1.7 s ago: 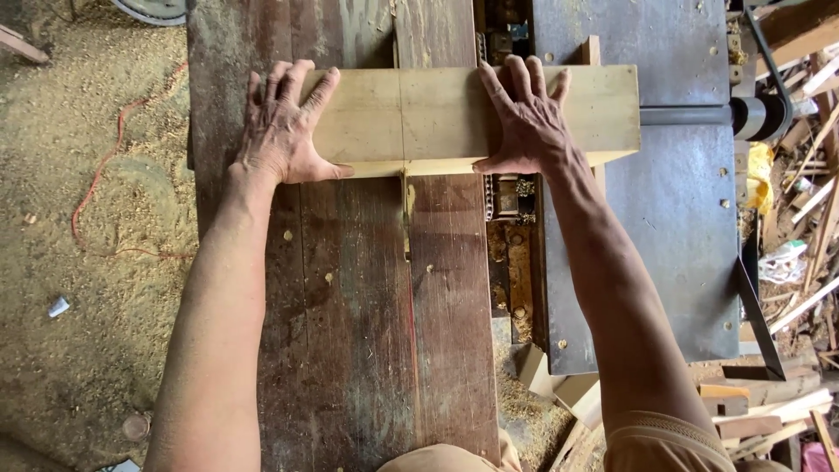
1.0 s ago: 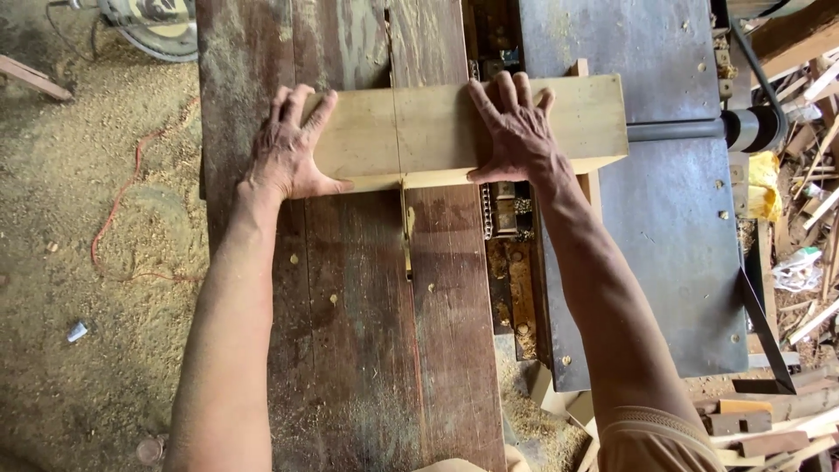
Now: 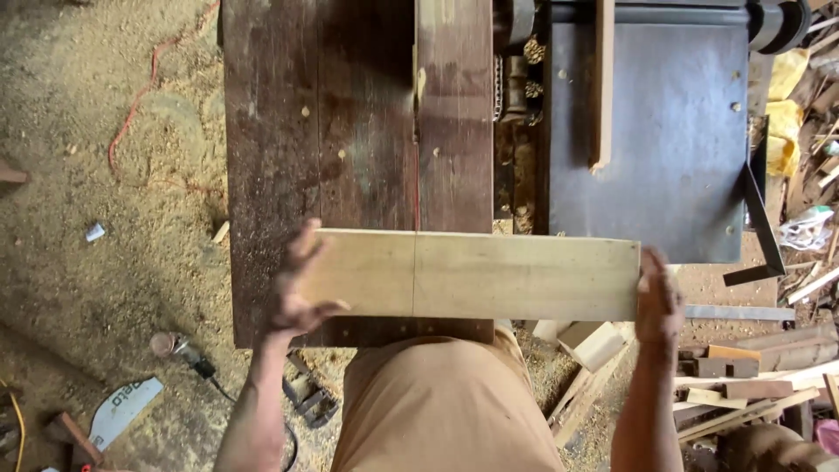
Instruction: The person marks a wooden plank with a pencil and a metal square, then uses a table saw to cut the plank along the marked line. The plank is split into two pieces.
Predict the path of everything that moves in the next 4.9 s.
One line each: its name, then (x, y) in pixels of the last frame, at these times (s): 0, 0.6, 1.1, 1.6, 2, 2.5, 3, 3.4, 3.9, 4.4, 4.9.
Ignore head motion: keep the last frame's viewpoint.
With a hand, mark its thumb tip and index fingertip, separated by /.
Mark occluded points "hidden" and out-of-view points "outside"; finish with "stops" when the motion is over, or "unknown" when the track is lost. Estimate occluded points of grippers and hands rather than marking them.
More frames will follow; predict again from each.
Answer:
long pale wooden plank: (472, 275) (464, 263) (460, 229) (461, 218) (461, 174) (473, 150) (476, 122) (478, 112) (474, 103) (475, 92) (472, 96)
left hand: (349, 310)/(331, 235) (301, 226)/(311, 204) (278, 174)/(297, 151) (289, 182)/(306, 172) (260, 115)/(296, 116) (320, 126)/(311, 145) (324, 97)/(311, 119) (325, 86)/(295, 64) (373, 167)/(359, 74) (370, 155)/(361, 59) (368, 160)/(357, 60)
right hand: (659, 275)/(655, 252) (641, 246)/(613, 232) (639, 209)/(609, 209) (637, 219)/(610, 201) (632, 151)/(606, 160) (609, 159)/(628, 129) (619, 135)/(623, 110) (615, 120)/(627, 100) (495, 162)/(488, 62) (491, 149)/(486, 53) (494, 153)/(486, 52)

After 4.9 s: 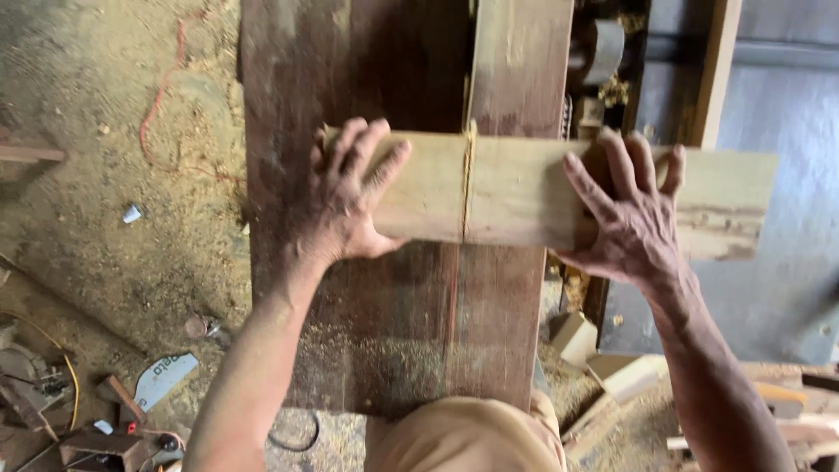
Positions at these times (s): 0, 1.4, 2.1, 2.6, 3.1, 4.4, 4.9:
long pale wooden plank: (540, 194) (541, 172) (545, 189) (537, 188) (534, 177) (544, 125) (547, 100)
left hand: (405, 240)/(400, 142) (397, 202)/(401, 147) (392, 253)/(396, 150) (394, 226)/(399, 143) (400, 217)/(399, 131) (409, 186)/(404, 71) (410, 165)/(408, 44)
right hand: (558, 257)/(567, 154) (582, 215)/(570, 186) (585, 238)/(566, 166) (562, 237)/(555, 150) (562, 237)/(557, 141) (560, 194)/(566, 85) (569, 176)/(570, 55)

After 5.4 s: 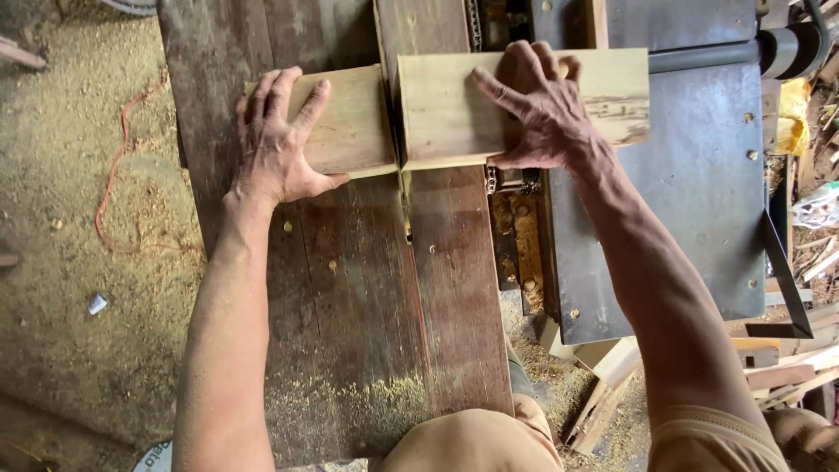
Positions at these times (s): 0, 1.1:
long pale wooden plank: (522, 106) (556, 339)
short wooden offcut block: (323, 125) (326, 378)
left hand: (350, 181)/(325, 81) (324, 410)/(333, 359)
right hand: (500, 164)/(476, 67) (533, 379)/(507, 330)

